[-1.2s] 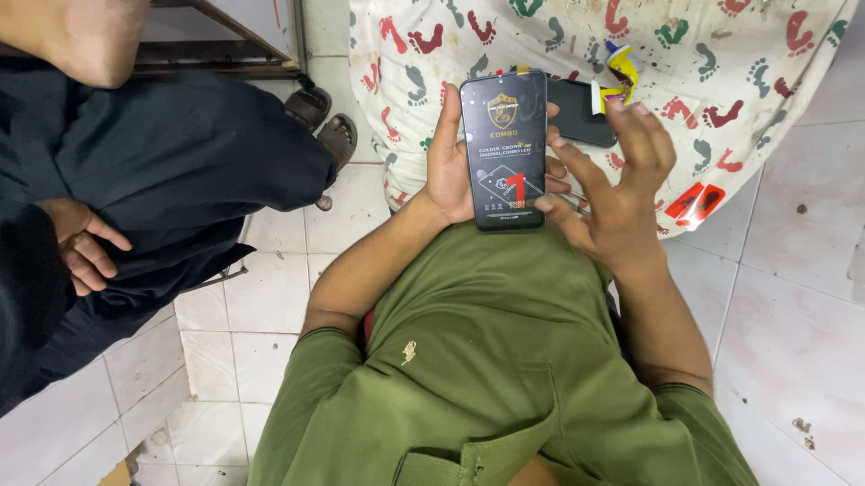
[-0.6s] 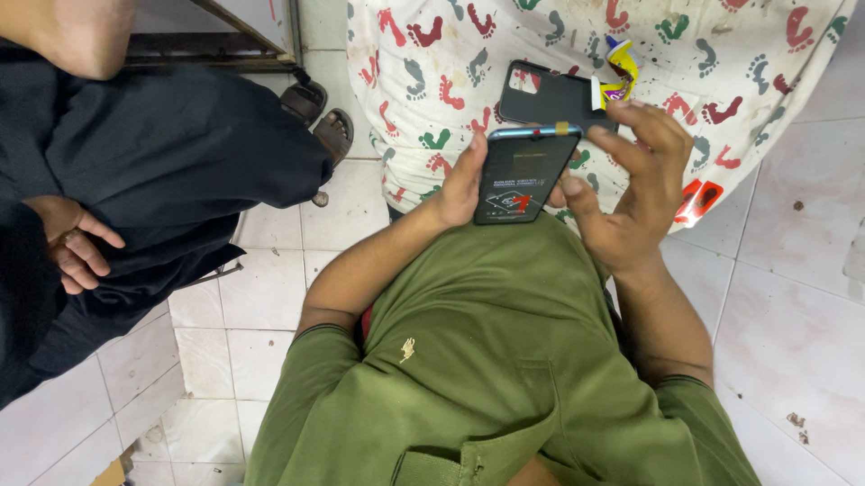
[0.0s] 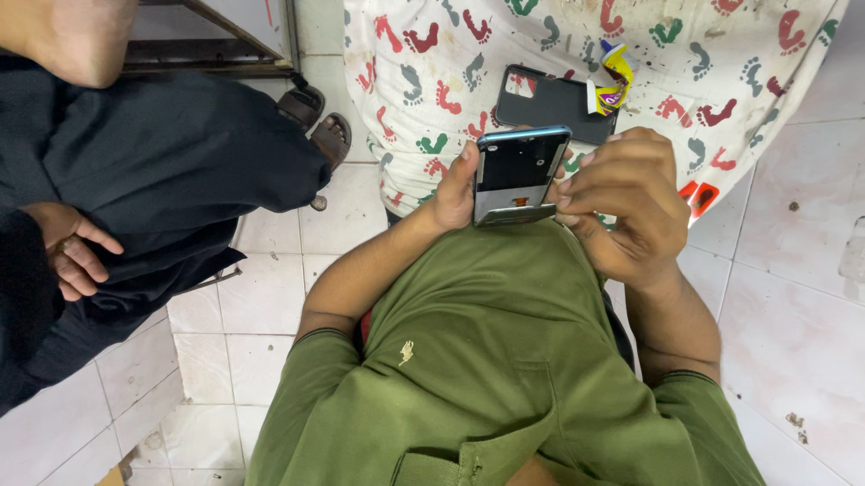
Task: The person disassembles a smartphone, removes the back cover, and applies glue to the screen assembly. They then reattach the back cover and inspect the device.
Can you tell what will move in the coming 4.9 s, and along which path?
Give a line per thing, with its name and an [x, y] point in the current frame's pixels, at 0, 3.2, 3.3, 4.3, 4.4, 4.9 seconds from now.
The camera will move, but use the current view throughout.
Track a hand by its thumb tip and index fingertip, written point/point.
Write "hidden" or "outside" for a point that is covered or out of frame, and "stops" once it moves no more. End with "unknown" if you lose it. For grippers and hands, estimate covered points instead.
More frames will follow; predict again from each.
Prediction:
blue smartphone body: [518, 173] [444, 135] [444, 132] [442, 106] stops
replacement phone screen with printed film: [515, 212] [446, 138] [445, 133] [442, 106] stops
yellow glue tube with blue nozzle: hidden outside [550, 157] [548, 165] [556, 160] [561, 179]
left hand: [468, 141]/[542, 141] [380, 82]/[439, 78] [403, 75]/[423, 108] [482, 143]/[486, 128] [488, 145]/[490, 131] [501, 162]/[507, 145]
right hand: [551, 207]/[572, 198] outside [566, 100]/[566, 97] [592, 197]/[555, 142] [583, 192]/[571, 138] [570, 207]/[561, 196]

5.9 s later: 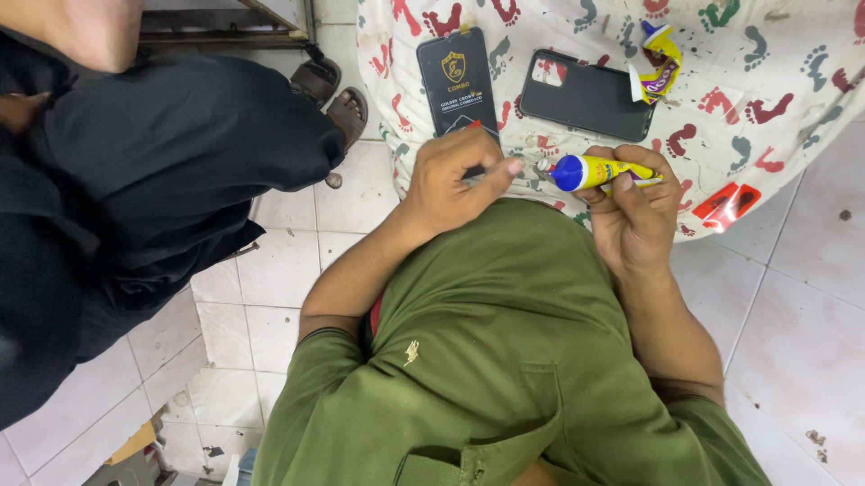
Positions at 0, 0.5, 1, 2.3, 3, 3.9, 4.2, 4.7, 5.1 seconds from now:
blue smartphone body: [459, 100] [468, 114] [471, 129] [508, 134] [496, 132] [505, 195] [504, 208] [492, 189] [474, 153]
replacement phone screen with printed film: [459, 100] [468, 114] [471, 129] [505, 168] [466, 154] [482, 247] [480, 261] [473, 239] [456, 204]
yellow glue tube with blue nozzle: [601, 171] [593, 150] [584, 139] [582, 174] [608, 122] [625, 193] [648, 181] [705, 133] [686, 1]
left hand: [513, 164]/[489, 171] [464, 77]/[436, 47] [475, 80]/[462, 51] [456, 77]/[534, 85] [434, 76]/[525, 55] [426, 191]/[548, 135] [423, 211]/[551, 155] [413, 194]/[542, 127] [396, 159]/[498, 95]
right hand: [626, 178]/[622, 152] [612, 157]/[608, 134] [600, 145]/[600, 122] [545, 131]/[551, 117] [633, 126]/[624, 63] [648, 201]/[654, 173] [676, 186]/[690, 158] [710, 149]/[748, 117] outside

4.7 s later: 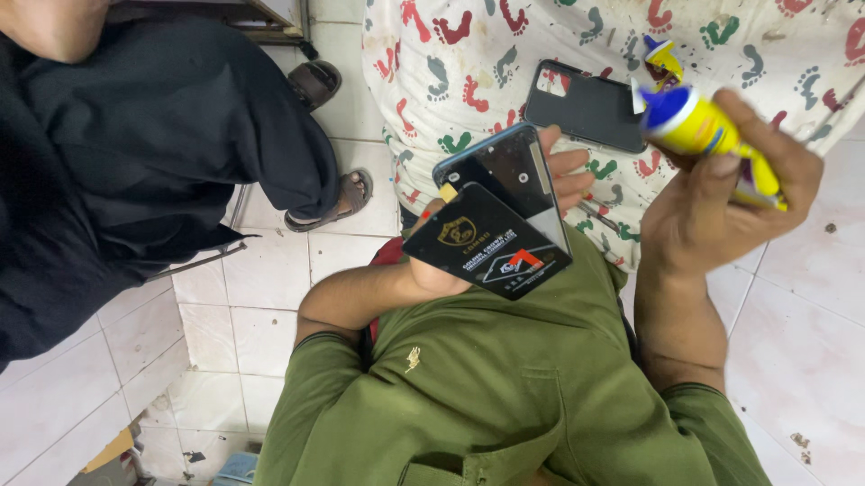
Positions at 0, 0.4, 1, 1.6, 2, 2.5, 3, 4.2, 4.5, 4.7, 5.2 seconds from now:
blue smartphone body: [507, 193] [487, 157] [487, 150] [494, 155] [494, 159] [495, 160] [492, 159] [437, 135] [421, 136] [411, 133] [373, 130]
replacement phone screen with printed film: [487, 243] [468, 207] [468, 201] [476, 207] [477, 209] [482, 208] [481, 209] [444, 195] [429, 194] [424, 190] [392, 185]
yellow glue tube with blue nozzle: [714, 143] [688, 15] [740, 10] [579, 141] [583, 139] [578, 143] [569, 158] [556, 192] [561, 193] [564, 190] [593, 184]
left hand: [427, 196]/[552, 134] [410, 161]/[509, 100] [421, 137]/[508, 93] [428, 143]/[514, 87] [419, 156]/[512, 105] [421, 162]/[516, 118] [430, 172]/[509, 119] [390, 154]/[452, 70] [366, 170]/[422, 62] [353, 167]/[407, 63] [295, 163]/[345, 56]
right hand: [720, 159]/[756, 129] [681, 5]/outside outside [578, 139]/[592, 120] [581, 142]/[598, 119] [577, 134]/[594, 118] [589, 171]/[585, 145] [576, 215]/[570, 181] [582, 209]/[574, 179] [581, 205]/[575, 177] [601, 180]/[611, 165]

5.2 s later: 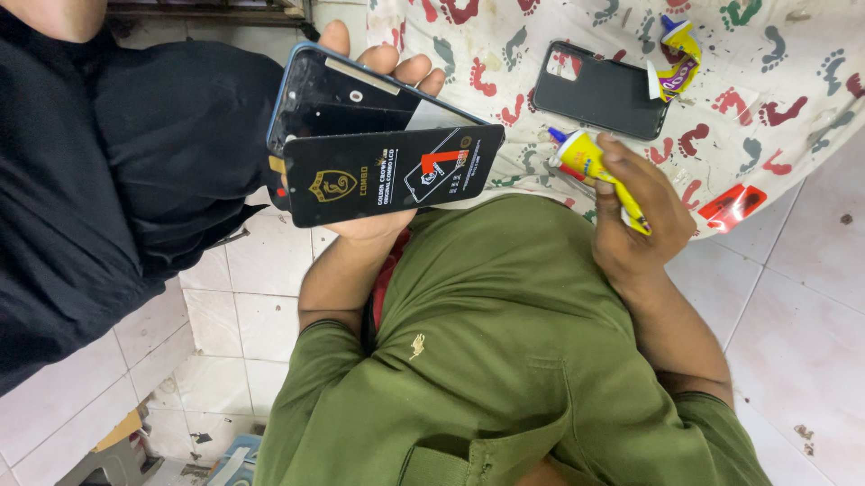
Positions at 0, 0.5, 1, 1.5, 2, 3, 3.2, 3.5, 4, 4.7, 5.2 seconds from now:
blue smartphone body: [372, 116] [522, 138] [495, 138] [483, 143] [485, 144] [484, 139] [483, 140] [477, 128] [453, 119] [417, 95] [408, 92]
replacement phone screen with printed film: [392, 173] [524, 151] [553, 128] [534, 98] [538, 101] [538, 102] [536, 103] [533, 101] [511, 95] [465, 74] [455, 72]
yellow glue tube with blue nozzle: [599, 171] [589, 56] [662, 44] [510, 145] [497, 147] [491, 156] [489, 157] [488, 158] [491, 173] [508, 190] [519, 199]
left hand: [292, 150]/[342, 37] [499, 91]/[543, 87] [436, 74]/[529, 80] [410, 113]/[487, 88] [414, 115]/[481, 92] [416, 118]/[479, 107] [416, 116]/[477, 102] [412, 117]/[476, 94] [385, 108]/[445, 78] [337, 86]/[405, 40] [326, 83]/[388, 40]
right hand: [607, 168]/[618, 151] [543, 109]/[584, 58] [641, 60]/[683, 15] [514, 152]/[518, 120] [502, 152]/[504, 123] [495, 160]/[494, 132] [491, 161]/[493, 134] [492, 161]/[489, 135] [494, 173]/[489, 149] [519, 198]/[502, 171] [534, 211]/[513, 182]

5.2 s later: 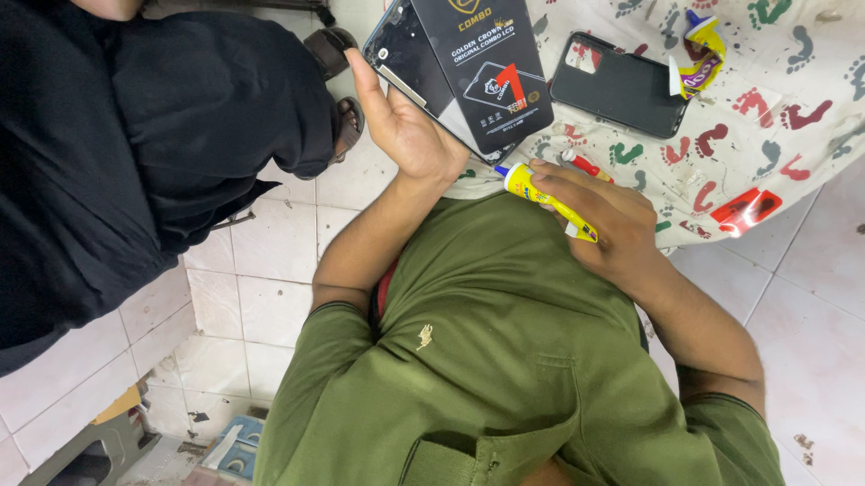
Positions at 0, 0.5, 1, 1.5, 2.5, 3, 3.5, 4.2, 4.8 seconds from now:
blue smartphone body: [435, 78] [440, 74] [441, 74] [441, 80] [560, 135] [562, 142] [572, 153] [581, 168] [571, 164]
replacement phone screen with printed film: [487, 59] [489, 58] [492, 55] [492, 62] [590, 348] [583, 369] [586, 377] [576, 377] [574, 378]
yellow glue tube with blue nozzle: [546, 196] [561, 179] [602, 149] [666, 118] [624, 171] stops
left hand: [350, 64]/[419, 21] [355, 67]/[423, 22] [358, 63]/[426, 23] [358, 47]/[438, 16] [473, 29]/[621, 64] [492, 32]/[634, 47] [504, 50]/[636, 76] [520, 66]/[642, 91] [500, 61]/[634, 77]
right hand: [558, 209]/[540, 177] [587, 205]/[558, 157] [616, 160]/[603, 123] [664, 155]/[663, 104] [631, 383]/[654, 386] [691, 434]/[677, 434] [592, 237]/[633, 242] [589, 269]/[587, 257] [587, 262]/[573, 236]

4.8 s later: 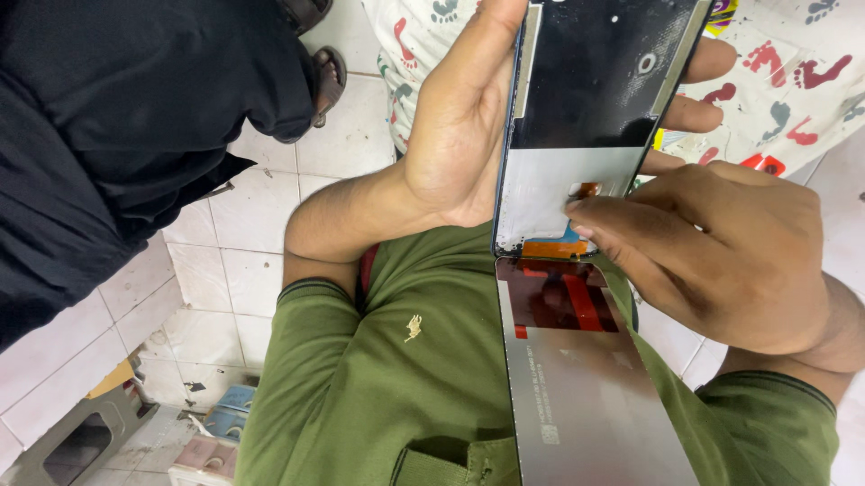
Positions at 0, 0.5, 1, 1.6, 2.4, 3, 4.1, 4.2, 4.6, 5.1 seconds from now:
blue smartphone body: [588, 119] [594, 120] [590, 119] [591, 123] [589, 125] [605, 135] [588, 130] stops
left hand: outside/[677, 0] outside/[679, 7] outside/[675, 4] outside/[670, 19] outside/[654, 32] [514, 1]/[664, 42] outside/[649, 41] outside/[649, 44] outside/[654, 26] outside/[645, 31]
right hand: [600, 239]/[587, 209] [601, 241]/[589, 212] [598, 239]/[583, 214] [592, 239]/[585, 215] [584, 235]/[586, 216] [582, 240]/[593, 225] [583, 234]/[589, 212] [585, 233]/[590, 216] [585, 230]/[592, 215] [583, 226]/[590, 215]

